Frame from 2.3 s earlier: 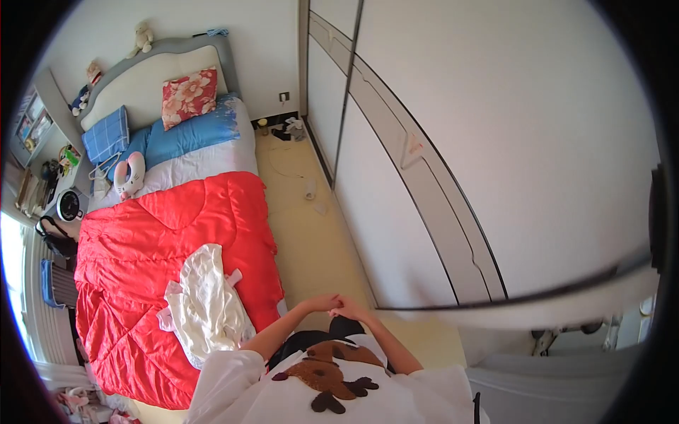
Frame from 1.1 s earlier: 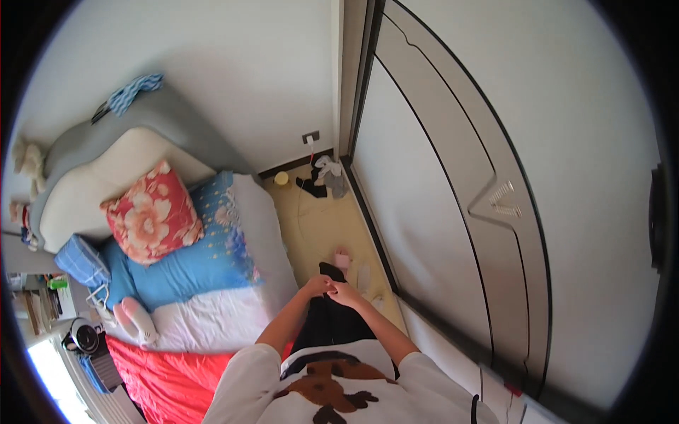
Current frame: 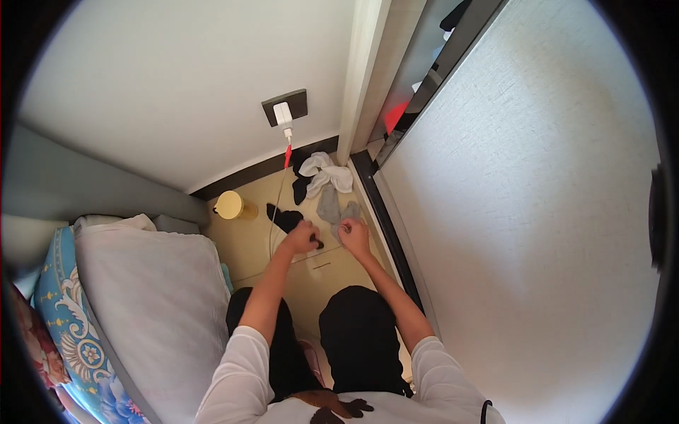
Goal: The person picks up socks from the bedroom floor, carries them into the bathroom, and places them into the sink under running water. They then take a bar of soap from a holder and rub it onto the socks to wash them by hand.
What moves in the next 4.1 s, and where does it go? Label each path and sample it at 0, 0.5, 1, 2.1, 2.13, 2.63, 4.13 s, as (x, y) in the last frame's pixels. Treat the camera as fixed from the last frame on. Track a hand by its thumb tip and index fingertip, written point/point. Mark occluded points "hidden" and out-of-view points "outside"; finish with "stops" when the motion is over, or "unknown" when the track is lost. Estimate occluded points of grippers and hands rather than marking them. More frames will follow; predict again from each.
black sock: (289, 220) (303, 222) (282, 236) (326, 267) (333, 268) (320, 278) hidden
black sock: (300, 182) (306, 189) (305, 213) (343, 242) (351, 243) (342, 241) hidden
gray socks: (335, 209) (344, 227) (331, 225) (353, 268) (359, 269) (356, 270) hidden
white socks: (325, 174) (325, 174) (328, 190) (370, 253) (377, 255) (388, 246) hidden
single white sock: (389, 363) (389, 363) (389, 363) (389, 363) (389, 363) (417, 338) hidden
left hand: (312, 238)/(312, 234) (305, 207)/(301, 201) (300, 225)/(293, 222) (348, 260)/(356, 245) (354, 262)/(362, 248) (349, 269)/(362, 244) unknown
right hand: (337, 229)/(339, 223) (334, 232)/(332, 210) (329, 221)/(324, 212) (385, 372)/(418, 369) (387, 373)/(422, 375) (415, 330)/(430, 318) unknown

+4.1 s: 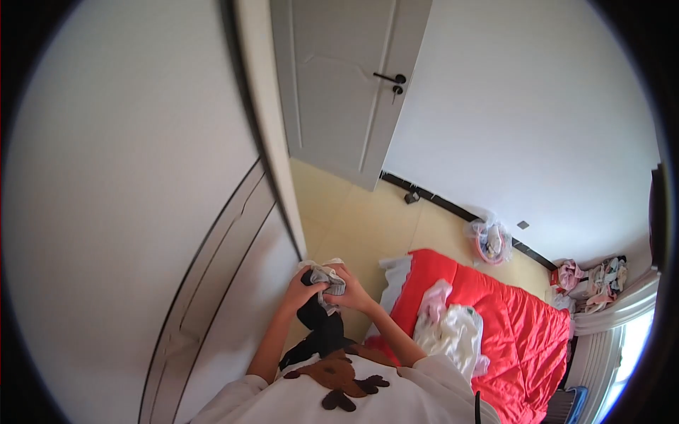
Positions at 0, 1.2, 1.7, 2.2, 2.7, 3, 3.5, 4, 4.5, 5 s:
black sock: (311, 307) (228, 110) (154, 126) (99, 172) (60, 231) (46, 268) (37, 326) hidden hidden hidden
black sock: (308, 278) (215, 103) (143, 126) (90, 177) (54, 236) (42, 274) hidden hidden hidden hidden
gray socks: (328, 281) (229, 111) (153, 130) (99, 178) (63, 236) (49, 271) (40, 328) hidden hidden hidden
white socks: (321, 264) (224, 110) (148, 133) (95, 181) (61, 240) (48, 274) (39, 331) hidden hidden hidden
left hand: (325, 284)/(318, 270) (226, 110)/(222, 118) (150, 130)/(149, 137) (95, 178)/(97, 185) (61, 237)/(65, 245) (46, 273)/(50, 280) (38, 330)/(41, 333) unknown
right hand: (329, 294)/(326, 269) (229, 110)/(227, 113) (153, 128)/(150, 136) (100, 177)/(97, 184) (62, 234)/(61, 240) (48, 272)/(49, 277) (38, 328)/(41, 332) unknown

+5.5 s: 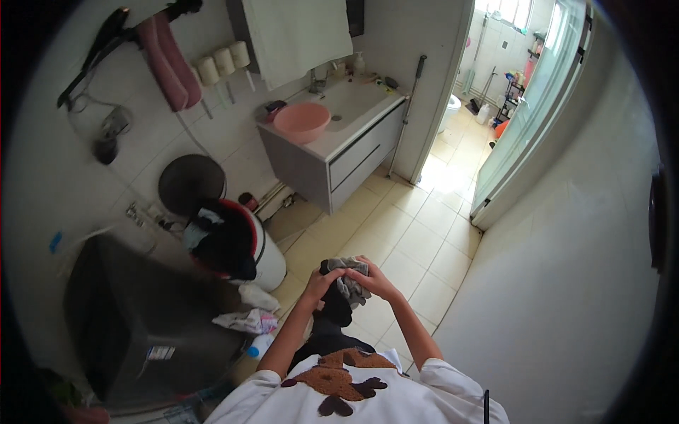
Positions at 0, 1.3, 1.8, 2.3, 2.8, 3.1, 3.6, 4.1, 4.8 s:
black sock: (334, 297) (346, 137) (348, 138) (349, 135) (346, 119) stops
black sock: (325, 267) (332, 131) (337, 133) (338, 127) (346, 116) stops
gray socks: (350, 276) (341, 137) (344, 142) (339, 131) hidden hidden hidden hidden (352, 108)
left hand: (342, 270)/(345, 268) (336, 128)/(329, 133) (345, 133)/(330, 136) (343, 128)/(329, 128) (372, 165)/(369, 166) (434, 323)/(430, 331) outside (404, 296)/(389, 300) (357, 132)/(356, 130)
right hand: (348, 273)/(347, 265) (350, 137)/(343, 134) (346, 137)/(333, 133) (342, 122)/(337, 121) (373, 157)/(368, 162) (411, 223)/(407, 231) (409, 299)/(405, 305) (412, 261)/(409, 265) (363, 115)/(362, 116)

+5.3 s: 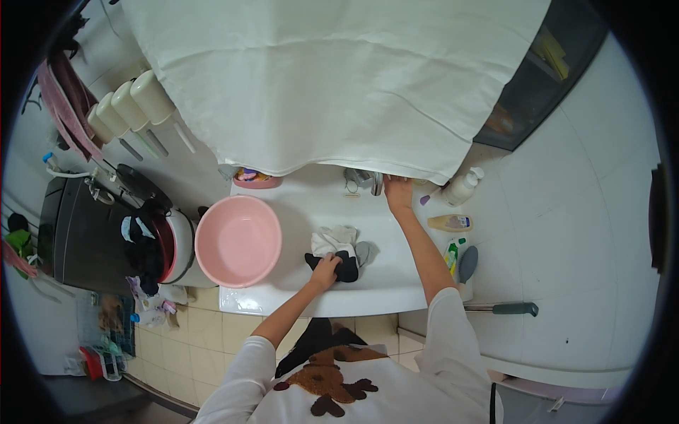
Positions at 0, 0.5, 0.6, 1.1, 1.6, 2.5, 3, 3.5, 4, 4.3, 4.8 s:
black sock: (331, 270) (334, 269) (333, 270) (352, 269) stops
white socks: (333, 241) (333, 241) (333, 241) (341, 231) (360, 230) (358, 240) (356, 238) (354, 239) (355, 238) (354, 243) (355, 244)
pink plastic basin: (238, 241) (238, 241) (238, 241) (238, 241) (238, 241) (238, 241) (238, 241) (238, 241) (238, 241) (238, 241) (206, 264)
left hand: (333, 274)/(340, 262) (333, 268)/(343, 258) (332, 262)/(339, 256) (338, 246)/(337, 236) (353, 244)/(346, 227) (343, 274)/(336, 254) (352, 236)/(347, 223) (342, 236)/(336, 242) (331, 242)/(326, 235) (301, 266)/(296, 262) (212, 305)/(223, 303)
right hand: (388, 182)/(386, 171) (375, 176)/(379, 166) (371, 179)/(375, 170) (377, 190)/(380, 182) (368, 235)/(370, 218) (357, 267)/(353, 257) (351, 247)/(349, 233) (350, 231)/(350, 220) (356, 228)/(359, 224) (356, 235)/(359, 227) (356, 230)/(361, 218)

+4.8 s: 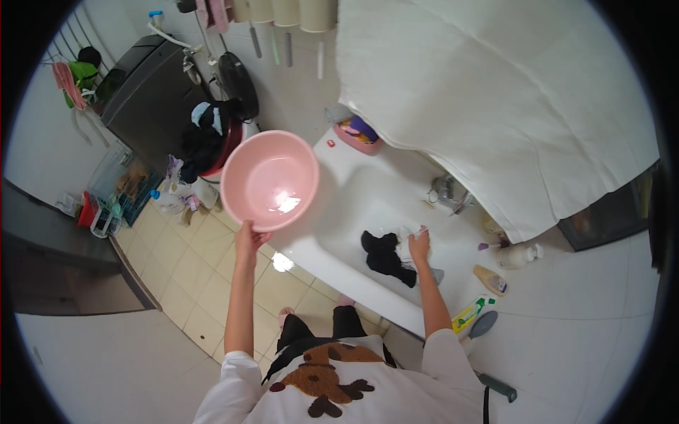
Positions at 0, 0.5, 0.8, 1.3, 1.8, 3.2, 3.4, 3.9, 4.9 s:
black sock: (390, 266) (390, 266) (390, 266) (390, 266) (390, 266) (389, 253) (379, 254) (381, 259) (387, 244)
black sock: (379, 246) (379, 246) (379, 246) (379, 246) (379, 246) (382, 224) (374, 225) (380, 230) (373, 215)
white socks: (406, 246) (417, 249) (417, 249) (417, 249) (417, 249) (464, 231) (467, 222) (497, 216) (497, 216)
pink plastic basin: (269, 181) (236, 269) (290, 279) hidden hidden hidden hidden hidden hidden
left hand: (249, 220)/(260, 225) (236, 287)/(240, 287) (287, 289)/(292, 289) (294, 288)/(296, 288) (292, 293)/(294, 292) (365, 249)/(380, 234) (360, 255)/(370, 250) (371, 252)/(381, 246) (374, 238)/(379, 225)
right hand: (412, 234)/(422, 227) (408, 255)/(406, 252) (388, 265)/(388, 260) (294, 272)/(294, 271) (308, 305)/(309, 302) (388, 264)/(400, 245) (389, 265)/(399, 244) (392, 265)/(396, 253) (398, 255)/(408, 249)

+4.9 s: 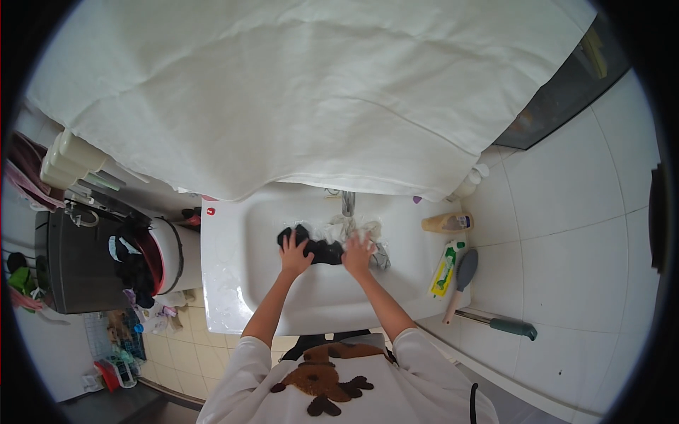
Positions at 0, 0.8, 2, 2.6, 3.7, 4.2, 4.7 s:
black sock: (326, 253) (320, 271) (325, 269) (330, 263) stops
black sock: (296, 237) (315, 251) (332, 235) (336, 233) (336, 233) (336, 233) (331, 232)
left hand: (311, 256)/(308, 241) (303, 251)/(299, 241) (302, 236)/(297, 219) (311, 280)/(317, 262) (303, 271)/(309, 265) (310, 284)/(310, 282) (308, 265)/(309, 265)
right hand: (344, 254)/(350, 242) (336, 260)/(333, 243) (365, 248)/(370, 234) (346, 264)/(341, 251) (345, 262)/(343, 259) (326, 281)/(330, 279) (350, 252)/(352, 238)

